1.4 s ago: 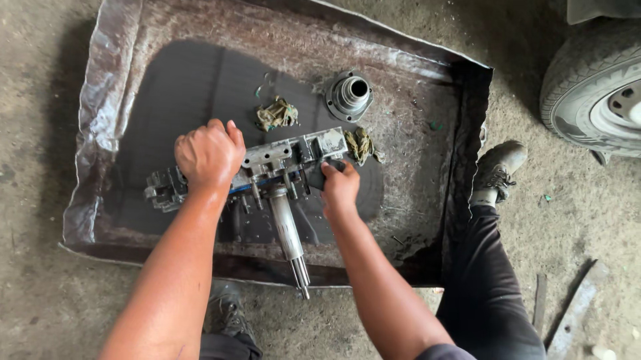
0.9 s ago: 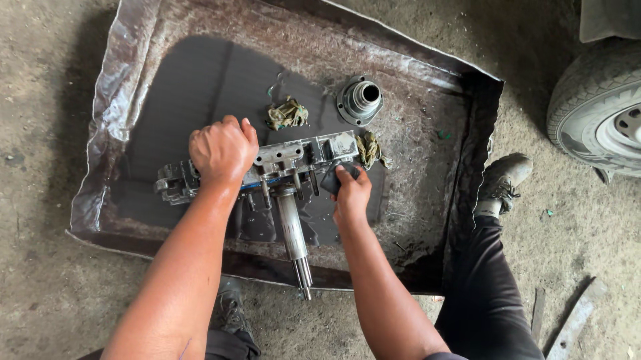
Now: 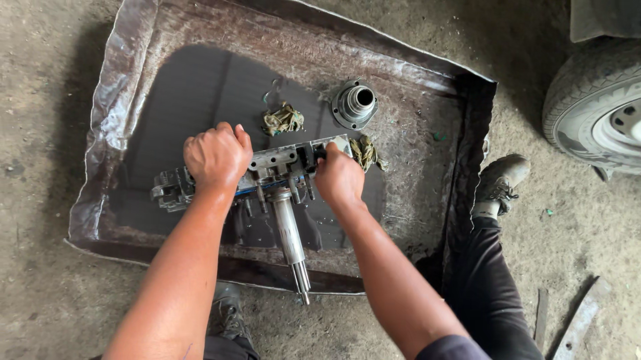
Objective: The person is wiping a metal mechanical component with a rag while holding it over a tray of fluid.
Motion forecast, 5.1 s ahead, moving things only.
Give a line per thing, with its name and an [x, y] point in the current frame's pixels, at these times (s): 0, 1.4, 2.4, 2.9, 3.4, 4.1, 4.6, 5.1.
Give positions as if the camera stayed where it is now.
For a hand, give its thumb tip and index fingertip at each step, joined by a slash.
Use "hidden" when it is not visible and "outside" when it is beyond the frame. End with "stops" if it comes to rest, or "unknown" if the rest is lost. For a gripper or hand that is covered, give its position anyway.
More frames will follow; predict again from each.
small dark gray scouring cloth: [320, 156] [319, 147] [320, 148] [328, 147] [317, 154] [303, 158] [308, 170] [314, 161]
right hand: [322, 160]/[328, 156] [320, 154]/[323, 144] [324, 153]/[328, 143] [324, 150]/[333, 141] [310, 155]/[321, 151] [298, 161]/[311, 159] [300, 171]/[313, 167] [305, 166]/[317, 174]

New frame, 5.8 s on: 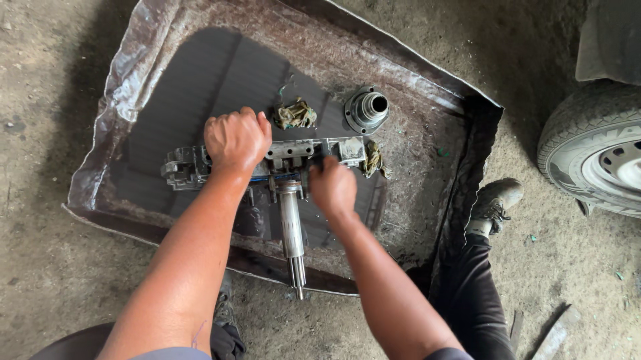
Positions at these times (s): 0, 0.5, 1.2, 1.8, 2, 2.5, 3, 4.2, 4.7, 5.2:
small dark gray scouring cloth: [319, 161] [319, 155] [328, 158] [317, 167] [322, 148] [317, 159] [323, 155] [323, 144] [326, 141] [319, 143]
right hand: [317, 163]/[326, 167] [312, 167]/[322, 172] [320, 161]/[334, 160] [314, 168]/[323, 166] [317, 154]/[327, 153] [315, 163]/[323, 161] [321, 157]/[331, 161] [318, 151]/[324, 144] stops

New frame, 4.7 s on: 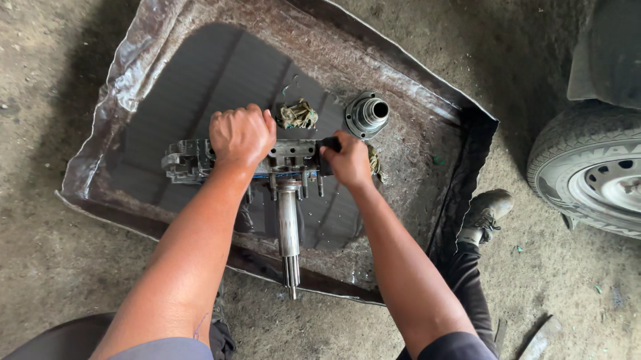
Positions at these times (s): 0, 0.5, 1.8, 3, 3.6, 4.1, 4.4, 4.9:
small dark gray scouring cloth: [330, 145] [322, 147] [326, 145] [327, 165] [324, 158] [319, 161] [322, 160] [318, 151]
right hand: [323, 152]/[331, 146] [319, 155]/[327, 147] [321, 154]/[330, 149] [326, 162]/[335, 162] [319, 160]/[329, 163] [314, 163]/[325, 165] [316, 162]/[326, 165] [306, 162]/[302, 145]

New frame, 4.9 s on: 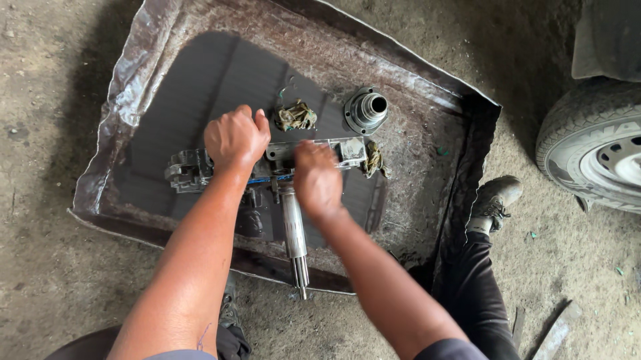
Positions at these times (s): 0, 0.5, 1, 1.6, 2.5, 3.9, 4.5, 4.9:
small dark gray scouring cloth: [315, 150] [309, 140] hidden hidden hidden [363, 146] [355, 145] [350, 144]
left hand: [260, 113]/[249, 125] [256, 107]/[248, 120] [257, 106]/[248, 122] [256, 107]/[249, 121] [257, 107]/[250, 120] [255, 105]/[248, 122] [247, 95]/[249, 121] [240, 93]/[245, 118]
right hand: [304, 161]/[298, 145] [305, 166]/[300, 145] [299, 167]/[299, 144] [270, 171]/[270, 149] [273, 184]/[269, 165] [350, 151]/[345, 145] [328, 154]/[328, 139] [322, 156]/[320, 142]

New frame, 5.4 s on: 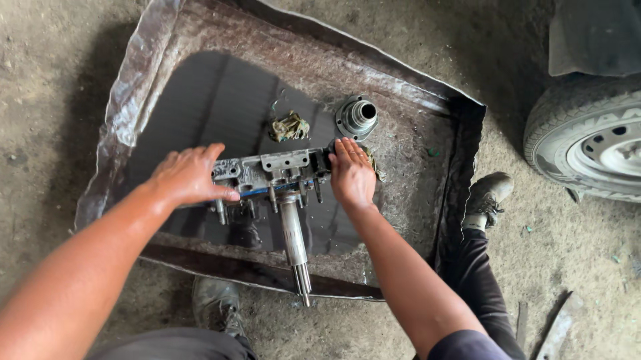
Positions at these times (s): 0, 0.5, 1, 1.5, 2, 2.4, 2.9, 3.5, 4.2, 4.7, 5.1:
metal gearbox housing with splined shaft: [274, 177] [268, 167] [272, 167] [271, 167] [266, 166] [269, 173] [267, 171] [267, 171] [268, 170] [269, 165] [266, 172]
small dark gray scouring cloth: [335, 148] hidden hidden hidden hidden hidden [335, 152] [337, 153] [319, 156] [232, 167] [279, 153]
left hand: [237, 198]/[219, 144] [233, 191]/[205, 135] [227, 189]/[207, 133] [229, 191]/[205, 136] [230, 195]/[205, 141] [229, 194]/[205, 142] [227, 196]/[205, 145] [226, 196]/[205, 151] [227, 196]/[206, 150] [229, 194]/[205, 138] [232, 196]/[209, 133]
right hand: [333, 153]/[339, 139] [289, 168]/[281, 157] [257, 171]/[253, 157] [232, 170]/[233, 152] [273, 166]/[274, 152] [323, 152]/[326, 141] [358, 141]/[338, 138] [337, 162]/[338, 147] [338, 164]/[333, 151] [256, 180]/[248, 163] [274, 163]/[280, 156]

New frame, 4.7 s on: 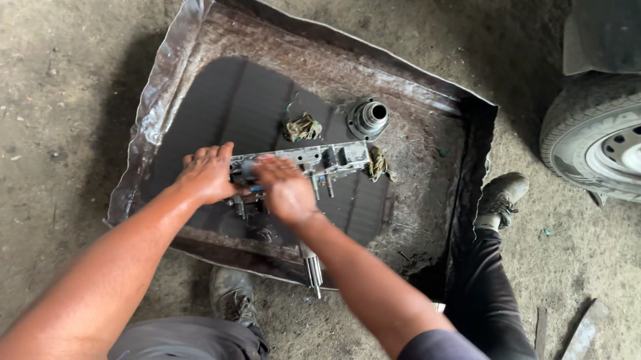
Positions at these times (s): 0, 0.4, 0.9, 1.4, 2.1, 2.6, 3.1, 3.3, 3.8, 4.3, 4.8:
small dark gray scouring cloth: [251, 169] [295, 156] hidden hidden hidden hidden hidden hidden hidden [318, 251] [322, 256]
left hand: [248, 195]/[227, 142] [250, 196]/[230, 137] [240, 198]/[215, 164] [238, 196]/[212, 165] [232, 195]/[210, 168] [226, 197]/[209, 168] [229, 194]/[211, 168] [214, 181]/[213, 163] [218, 201]/[202, 162] [224, 193]/[208, 159] [270, 187]/[236, 155]
right hand: [273, 181]/[265, 165] [290, 165]/[296, 158] [251, 185]/[248, 164] [243, 185]/[238, 165] [245, 184]/[236, 166] [250, 183]/[247, 165] [257, 181]/[253, 166] [231, 190]/[225, 171] [315, 168]/[312, 154] [325, 235]/[317, 235] [325, 238]/[316, 241]

